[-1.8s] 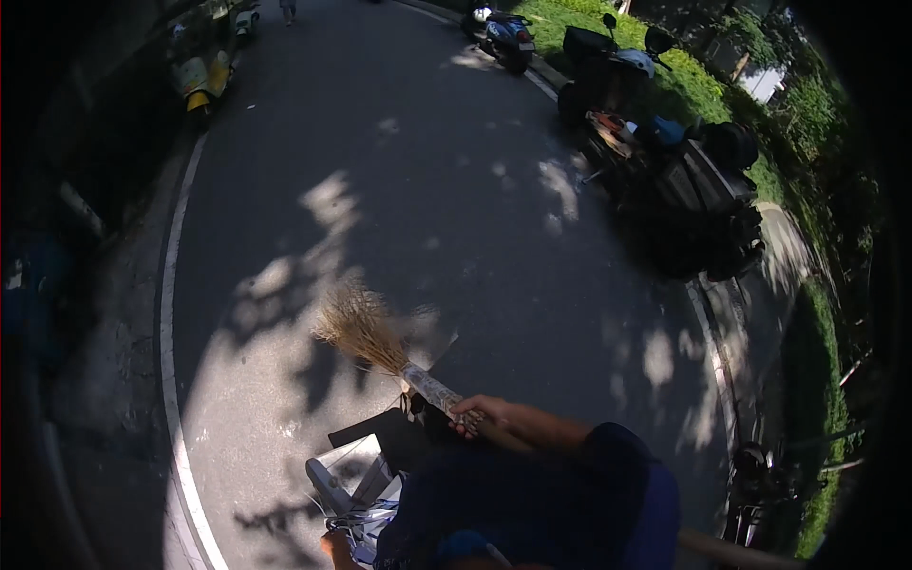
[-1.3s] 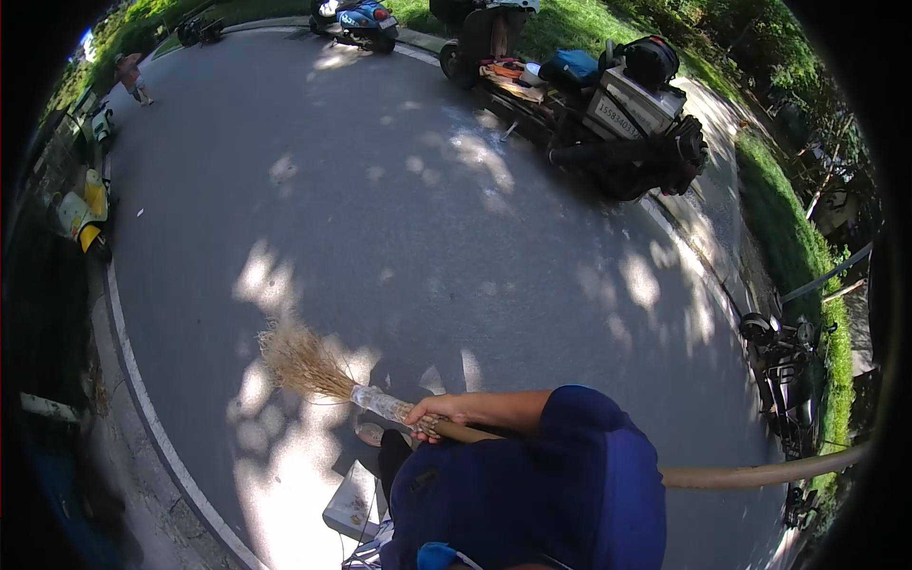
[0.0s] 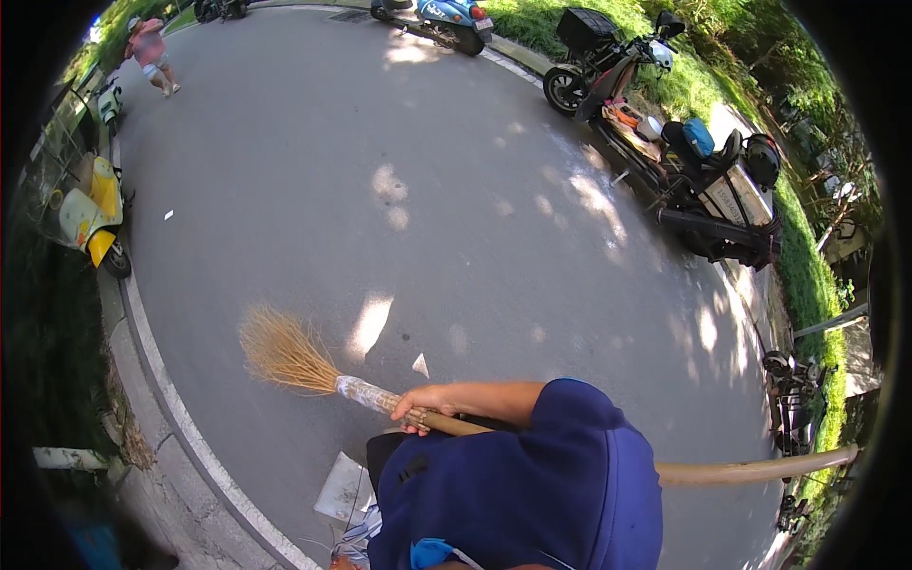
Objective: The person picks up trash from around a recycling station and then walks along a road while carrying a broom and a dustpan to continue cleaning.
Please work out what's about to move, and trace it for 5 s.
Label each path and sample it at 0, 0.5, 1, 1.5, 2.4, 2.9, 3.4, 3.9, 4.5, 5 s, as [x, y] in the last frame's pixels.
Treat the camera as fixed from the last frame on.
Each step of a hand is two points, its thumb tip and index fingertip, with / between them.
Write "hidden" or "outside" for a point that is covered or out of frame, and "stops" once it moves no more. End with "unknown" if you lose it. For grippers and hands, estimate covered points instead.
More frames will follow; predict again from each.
straw broom with wooden handle: [366, 395] [267, 306] [198, 247] [164, 205] [142, 157] [145, 150] [143, 148] [139, 159] [136, 155] [141, 145]
metal dustpan with blue-white cloth on its handle: [346, 494] [271, 428] [199, 353] [159, 306] [138, 233] [142, 227] [142, 224] [131, 220] stops
left hand: [348, 544]/[349, 547] [256, 473]/[256, 478] [186, 400]/[187, 409] [140, 336]/[140, 341] [113, 251]/[113, 263] [127, 239]/[126, 248] [135, 230]/[134, 234] [131, 222]/[129, 227] stops
right hand: [392, 416]/[397, 419] [279, 325]/[287, 331] [206, 251]/[214, 256] [169, 205]/[175, 211] [140, 162]/[144, 166] [138, 158]/[145, 158] [134, 155]/[143, 152] [132, 149]/[143, 145] [129, 137]/[138, 137] [131, 135]/[143, 131]

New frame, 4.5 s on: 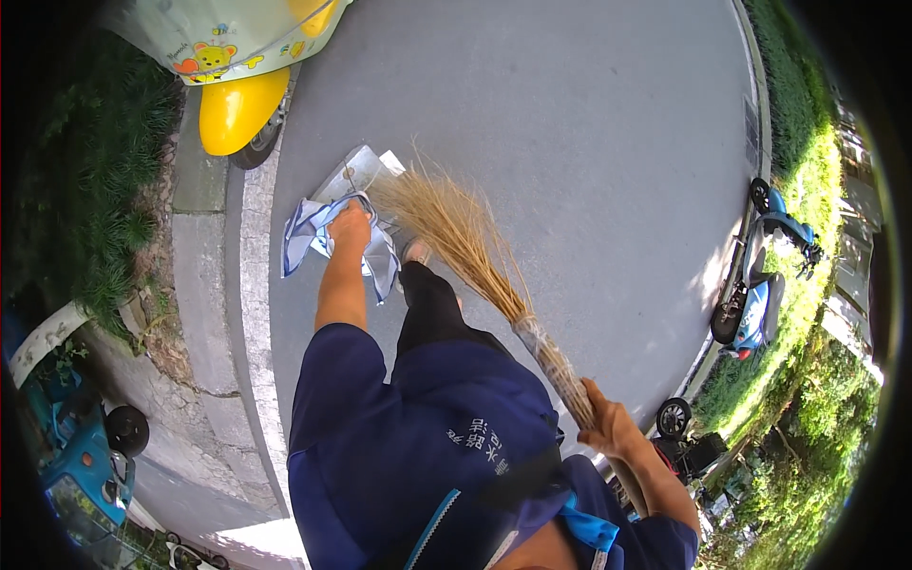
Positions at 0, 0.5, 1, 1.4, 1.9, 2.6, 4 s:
straw broom with wooden handle: [544, 349] [574, 313] [552, 285] [609, 334] [604, 337] [623, 219] [587, 107]
metal dustpan with blue-white cloth on its handle: [356, 190] [363, 200] [356, 223] [351, 225] [344, 225] [372, 234] [419, 231]
left hand: [368, 215]/[354, 209] [376, 246]/[365, 242] [363, 259]/[352, 252] [360, 264]/[349, 258] [361, 263]/[351, 255] [375, 289]/[361, 275] [445, 261]/[431, 260]
right hand: [584, 437]/[591, 380] [593, 408]/[608, 358] [581, 367]/[588, 318] [647, 415]/[654, 363] [665, 394]/[652, 351] [670, 287]/[666, 241] [672, 108]/[629, 87]

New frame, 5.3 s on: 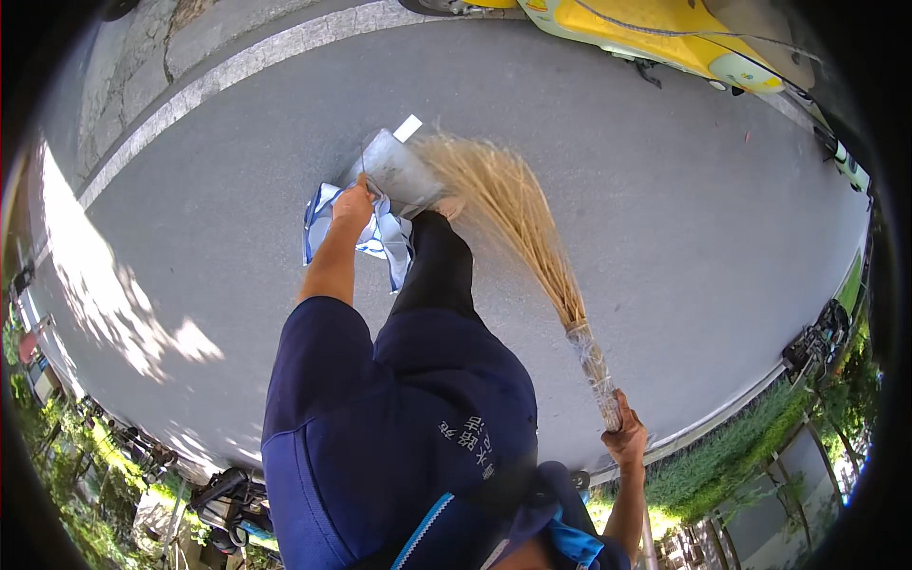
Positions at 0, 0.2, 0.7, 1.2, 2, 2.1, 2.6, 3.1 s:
straw broom with wooden handle: [591, 359] [585, 307] [583, 350] [549, 297] [573, 372] [577, 364] [656, 382] [740, 326]
metal dustpan with blue-white cloth on its handle: [390, 175] [403, 169] [403, 151] [420, 135] [547, 159] [574, 172] [661, 209] [702, 209]
small white paper scrap: [408, 128] [408, 128] [408, 128] [446, 106] [530, 116] [549, 121] [612, 136] [644, 147]
left hand: [372, 195]/[366, 180] [386, 193]/[374, 185] [402, 171]/[394, 168] [419, 154]/[415, 152] [518, 142]/[515, 136] [551, 141]/[547, 135] [655, 166]/[650, 159] [700, 187]/[693, 180]
right hand: [613, 429]/[620, 388] [591, 388]/[608, 345] [602, 423]/[614, 379] [574, 376]/[585, 330] [540, 436]/[569, 412] [545, 426]/[573, 401] [622, 423]/[640, 409] [725, 354]/[726, 342]

